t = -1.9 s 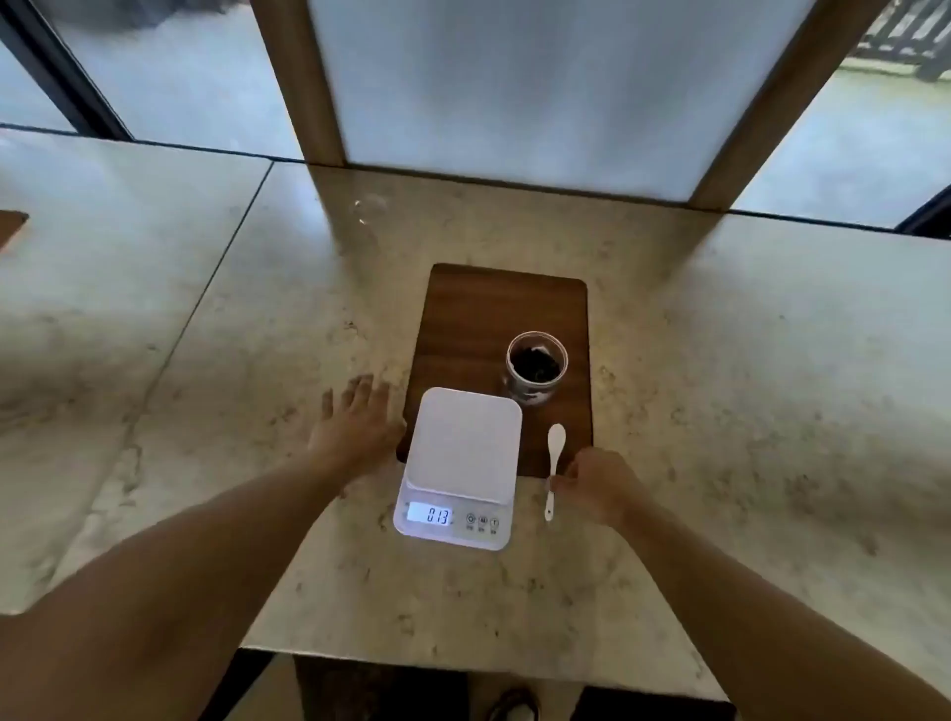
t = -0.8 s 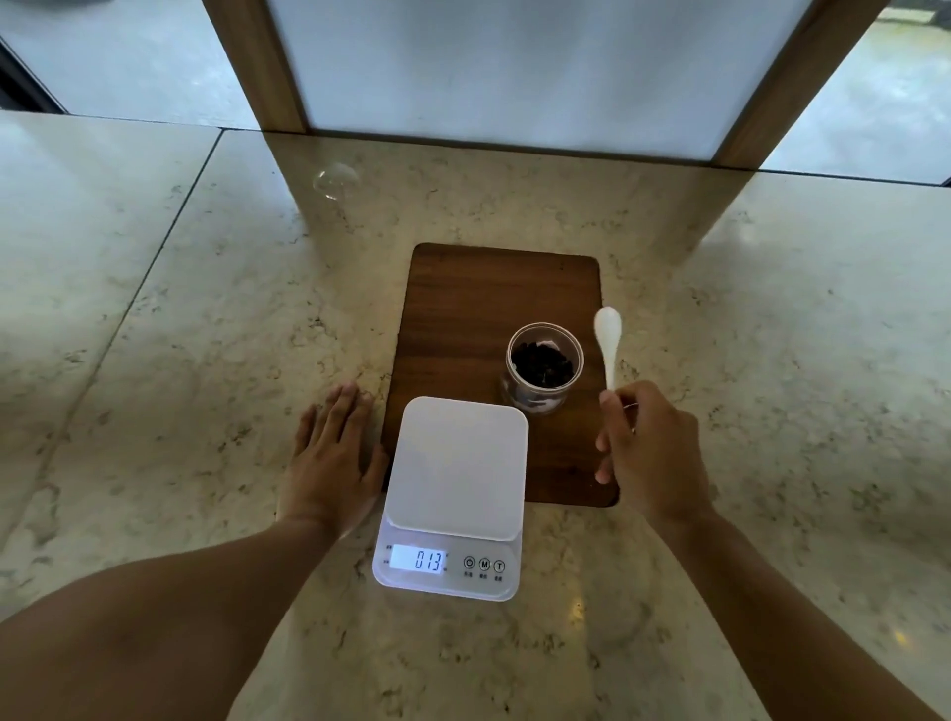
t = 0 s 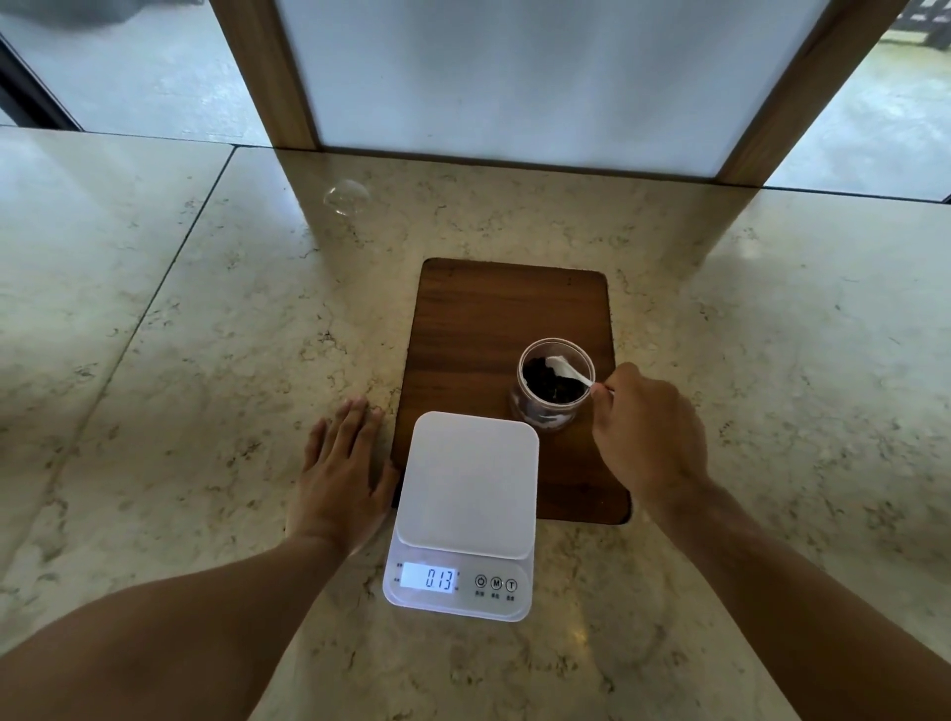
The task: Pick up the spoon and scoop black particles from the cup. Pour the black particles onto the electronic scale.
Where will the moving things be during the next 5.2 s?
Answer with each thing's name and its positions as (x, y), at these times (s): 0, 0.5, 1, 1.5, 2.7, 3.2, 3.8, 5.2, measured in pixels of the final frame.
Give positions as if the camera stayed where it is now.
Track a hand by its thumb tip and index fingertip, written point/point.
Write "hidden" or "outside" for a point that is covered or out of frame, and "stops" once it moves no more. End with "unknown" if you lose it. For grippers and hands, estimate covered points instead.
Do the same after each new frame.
white plastic spoon: (580, 378) (572, 383) (571, 383) (574, 386) (578, 382) (586, 386) (578, 404) (512, 485)
right hand: (595, 381)/(612, 393) (588, 377)/(601, 394) (596, 380)/(601, 411) (596, 381)/(599, 412) (607, 382)/(597, 411) (613, 385)/(605, 415) (607, 402)/(598, 437) (541, 492)/(547, 516)

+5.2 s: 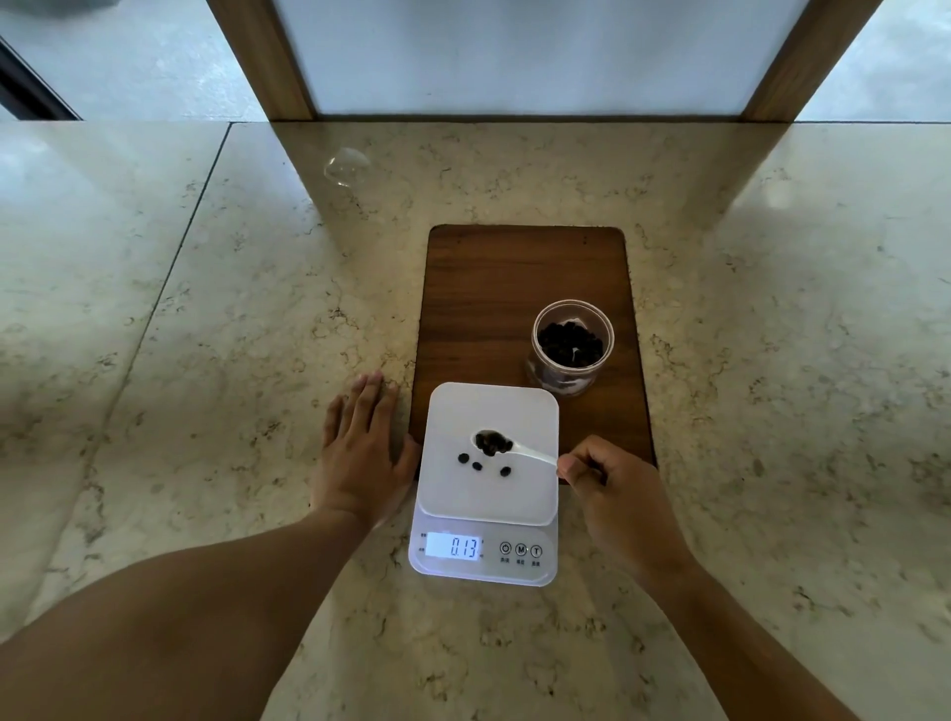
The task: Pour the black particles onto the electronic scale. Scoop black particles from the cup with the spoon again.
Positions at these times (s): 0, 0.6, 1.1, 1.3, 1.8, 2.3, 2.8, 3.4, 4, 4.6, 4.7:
white plastic spoon: (532, 453) (533, 443) (614, 344) (606, 335) (598, 343) (597, 350) (594, 353) (596, 347) (589, 356) (580, 358) (579, 359)
right hand: (563, 458)/(569, 483) (571, 449)/(575, 474) (643, 351)/(643, 375) (627, 330)/(631, 352) (615, 340)/(623, 354) (616, 339)/(621, 354) (615, 341)/(614, 367) (615, 333)/(619, 353) (613, 347)/(624, 384) (593, 347)/(602, 377) (596, 348)/(608, 381)

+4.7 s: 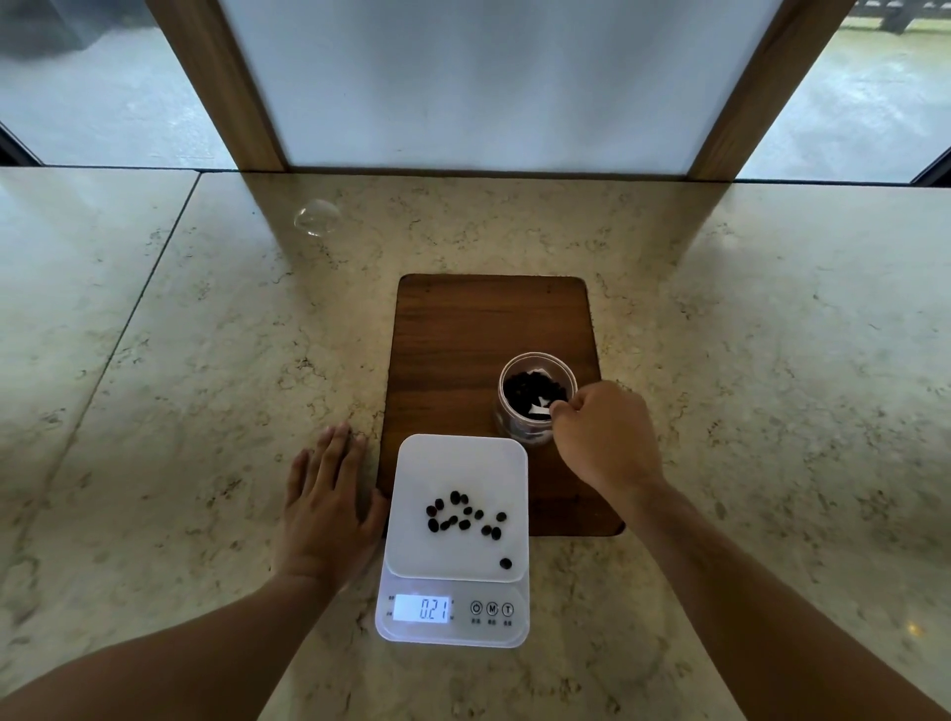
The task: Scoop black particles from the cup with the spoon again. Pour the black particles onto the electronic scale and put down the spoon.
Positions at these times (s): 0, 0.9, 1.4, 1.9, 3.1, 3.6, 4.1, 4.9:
white plastic spoon: (545, 410) (557, 403) (553, 404) (544, 412) (559, 400) (563, 400) (528, 465) (515, 494)
right hand: (561, 399)/(573, 433) (579, 394)/(572, 427) (579, 396)/(577, 424) (563, 400)/(566, 430) (588, 397)/(577, 424) (593, 399)/(583, 426) (557, 459)/(554, 494) (552, 497)/(544, 513)

